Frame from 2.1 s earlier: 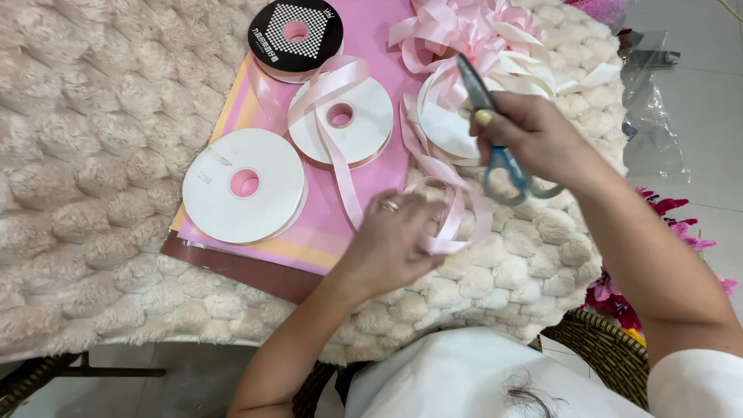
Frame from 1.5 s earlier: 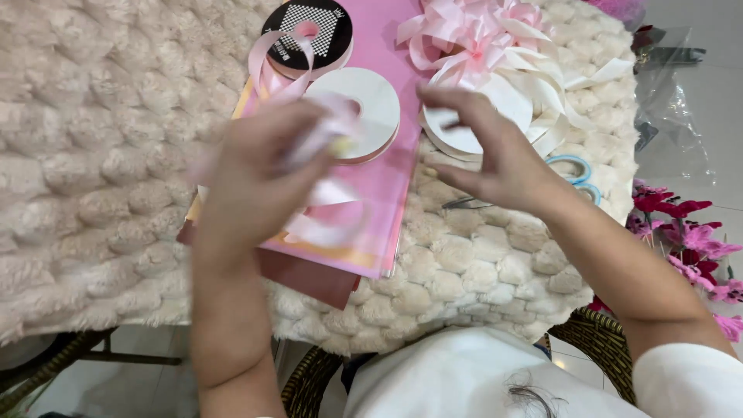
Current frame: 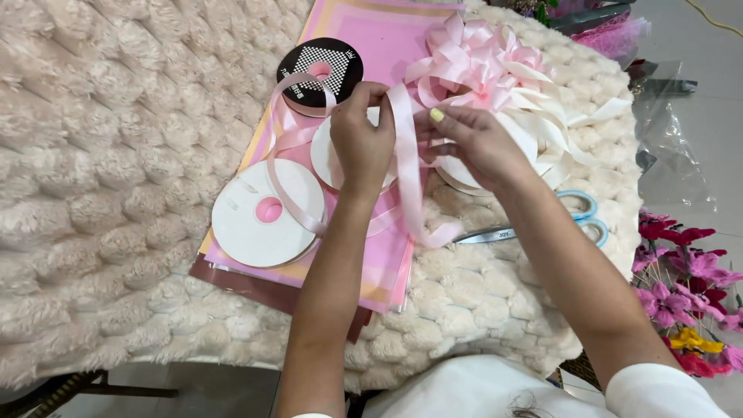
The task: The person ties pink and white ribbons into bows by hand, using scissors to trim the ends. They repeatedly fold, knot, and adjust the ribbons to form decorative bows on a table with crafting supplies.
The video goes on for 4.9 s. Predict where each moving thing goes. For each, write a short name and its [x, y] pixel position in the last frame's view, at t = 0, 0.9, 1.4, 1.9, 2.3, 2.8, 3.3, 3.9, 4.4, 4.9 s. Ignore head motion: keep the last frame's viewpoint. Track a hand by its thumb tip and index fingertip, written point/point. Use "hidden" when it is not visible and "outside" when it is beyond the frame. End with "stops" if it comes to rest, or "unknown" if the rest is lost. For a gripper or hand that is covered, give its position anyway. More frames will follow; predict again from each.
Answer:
pink satin ribbon: [402, 122] [403, 125] [429, 130] [427, 129] [415, 126] [425, 129] [425, 132] [428, 133] [411, 113] [377, 113]
left hand: [386, 99]/[388, 97] [373, 114]/[384, 101] [426, 129]/[408, 118] [420, 135]/[416, 110] [406, 116]/[400, 113] [420, 129]/[413, 120] [420, 130]/[414, 118] [423, 135]/[418, 124] [403, 109]/[398, 106] [372, 105]/[368, 101]
right hand: [434, 116]/[418, 119] [434, 149]/[428, 147] [432, 131]/[436, 114] [428, 129]/[429, 123] [418, 132]/[416, 125] [425, 128]/[429, 119] [424, 133]/[428, 125] [427, 130]/[430, 126] [389, 197]/[392, 157] [650, 183]/[641, 174]

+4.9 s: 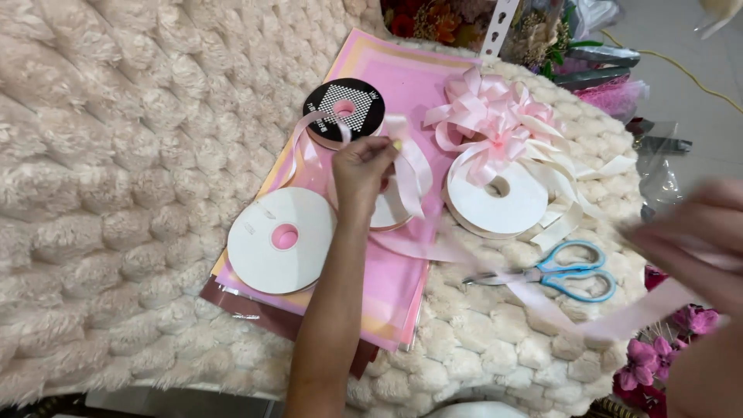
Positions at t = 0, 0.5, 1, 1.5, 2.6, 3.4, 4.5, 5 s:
pink satin ribbon: [403, 157] [443, 179] [442, 177] [439, 172] [431, 160] [446, 174] [437, 178] [444, 177]
left hand: [395, 147]/[392, 143] [439, 168]/[436, 154] [436, 174]/[433, 163] [433, 173]/[429, 162] [422, 161]/[414, 157] [441, 174]/[435, 159] [432, 169]/[429, 163] [445, 177]/[440, 169]
right hand: [664, 247]/[655, 238] [450, 162]/[457, 160] [449, 164]/[453, 161] [475, 124]/[475, 118] [438, 155]/[439, 150] [445, 164]/[449, 154] [435, 184]/[443, 171] [441, 174]/[454, 166]

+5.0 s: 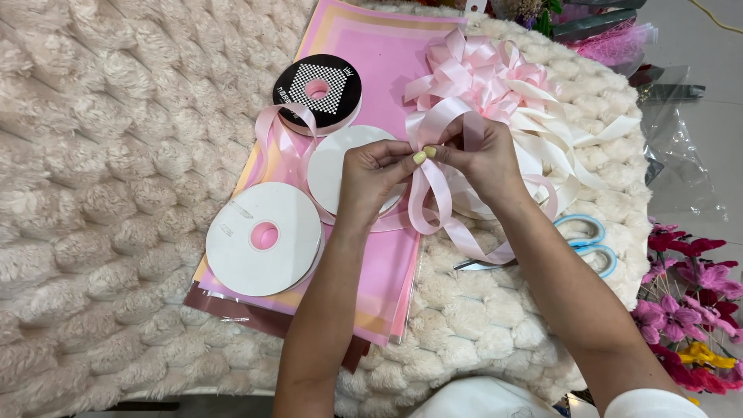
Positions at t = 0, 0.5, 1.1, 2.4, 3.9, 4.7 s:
pink satin ribbon: [425, 156] [417, 157] [404, 144] [425, 155] [400, 142] [398, 137]
left hand: [426, 155]/[420, 146] [414, 157]/[407, 152] [400, 143]/[392, 140] [424, 154]/[416, 146] [397, 136]/[391, 137] [396, 133]/[387, 133]
right hand: [422, 152]/[436, 142] [506, 79]/[511, 61] [415, 147]/[418, 137] [421, 147]/[426, 137] [414, 206]/[404, 205] [418, 157]/[426, 184]

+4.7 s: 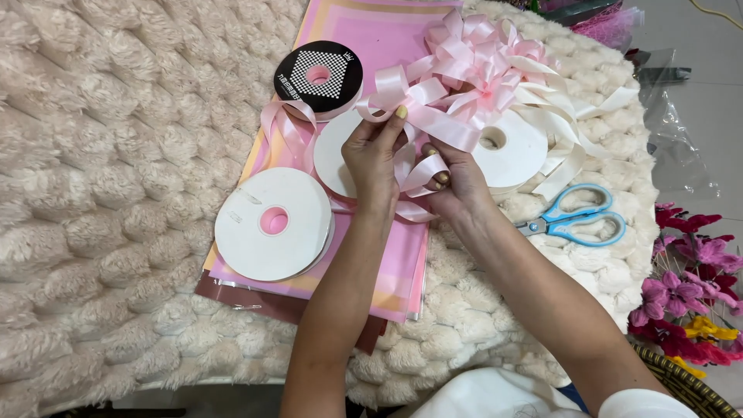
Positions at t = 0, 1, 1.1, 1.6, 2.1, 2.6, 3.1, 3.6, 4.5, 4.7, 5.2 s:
pink satin ribbon: [407, 113] [418, 123] [422, 124] [424, 129] [426, 130] [423, 131] [428, 136] [432, 17] [437, 137] [436, 144] [408, 139]
left hand: [405, 108]/[395, 109] [410, 118]/[406, 120] [417, 122]/[411, 126] [423, 127]/[419, 125] [422, 130]/[420, 125] [420, 130]/[417, 123] [422, 137]/[415, 131] unknown
right hand: [427, 133]/[437, 158] [456, 120]/[468, 133] [437, 108]/[449, 112] [439, 110]/[432, 105] [441, 87]/[451, 83] [462, 76]/[472, 68] [487, 78]/[496, 65] [443, 151]/[446, 149] [457, 160]/[454, 152] [486, 163]/[470, 106] [450, 162]/[451, 118]

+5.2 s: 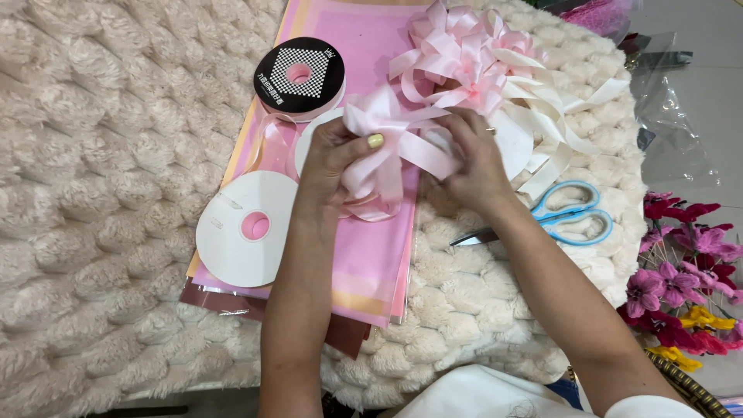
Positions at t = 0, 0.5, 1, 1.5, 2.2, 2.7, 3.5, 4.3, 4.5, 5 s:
pink satin ribbon: [384, 138] [399, 136] [399, 135] [432, 146] [440, 117] [295, 108] [377, 111] [313, 123] [270, 136] [173, 127]
white spool of pink ribbon: [254, 225] [254, 225] [254, 225] [254, 225] [254, 225] [278, 248] [295, 232] [293, 239] [289, 237] [351, 249]
left hand: [386, 141]/[382, 129] [393, 142]/[388, 128] [393, 140]/[387, 129] [427, 152]/[417, 145] [437, 118]/[425, 116] [289, 104]/[278, 97] [375, 120]/[364, 120] [314, 125]/[305, 124] [275, 132]/[262, 123] [184, 121]/[165, 113]
right hand: [429, 161]/[428, 115] [407, 175]/[405, 132] [442, 144]/[437, 118] [435, 146]/[442, 142] [419, 198]/[438, 155] [552, 176]/[540, 173] [388, 186]/[387, 148] [436, 255]/[429, 270] [594, 277]/[579, 293] [692, 199]/[697, 206]

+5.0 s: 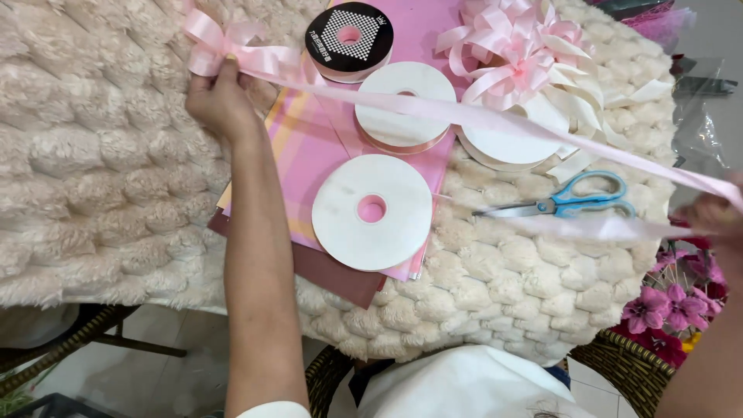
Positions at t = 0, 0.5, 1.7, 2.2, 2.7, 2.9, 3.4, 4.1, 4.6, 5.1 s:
pink satin ribbon: [234, 55] [402, 62] [431, 99] [440, 110] [437, 114] [439, 116] [438, 118] [451, 127] [450, 138] [454, 152]
white spool of pink ribbon: [371, 209] [387, 206] stops
left hand: [238, 59]/[222, 48] [393, 67]/[386, 74] [423, 106]/[413, 132] [440, 116]/[437, 110] [434, 120]/[426, 118] [435, 122]/[424, 124] [432, 125]/[430, 117] [441, 131]/[432, 125] [437, 144]/[433, 136] [442, 158]/[438, 144]
right hand: [713, 196]/[716, 204] [394, 140]/[396, 106] [445, 91]/[447, 85] [451, 103]/[454, 98] [451, 110]/[451, 106] [448, 114]/[455, 113] [443, 122]/[454, 99] [462, 115]/[484, 110] [478, 134]/[494, 132] [498, 143]/[501, 151]

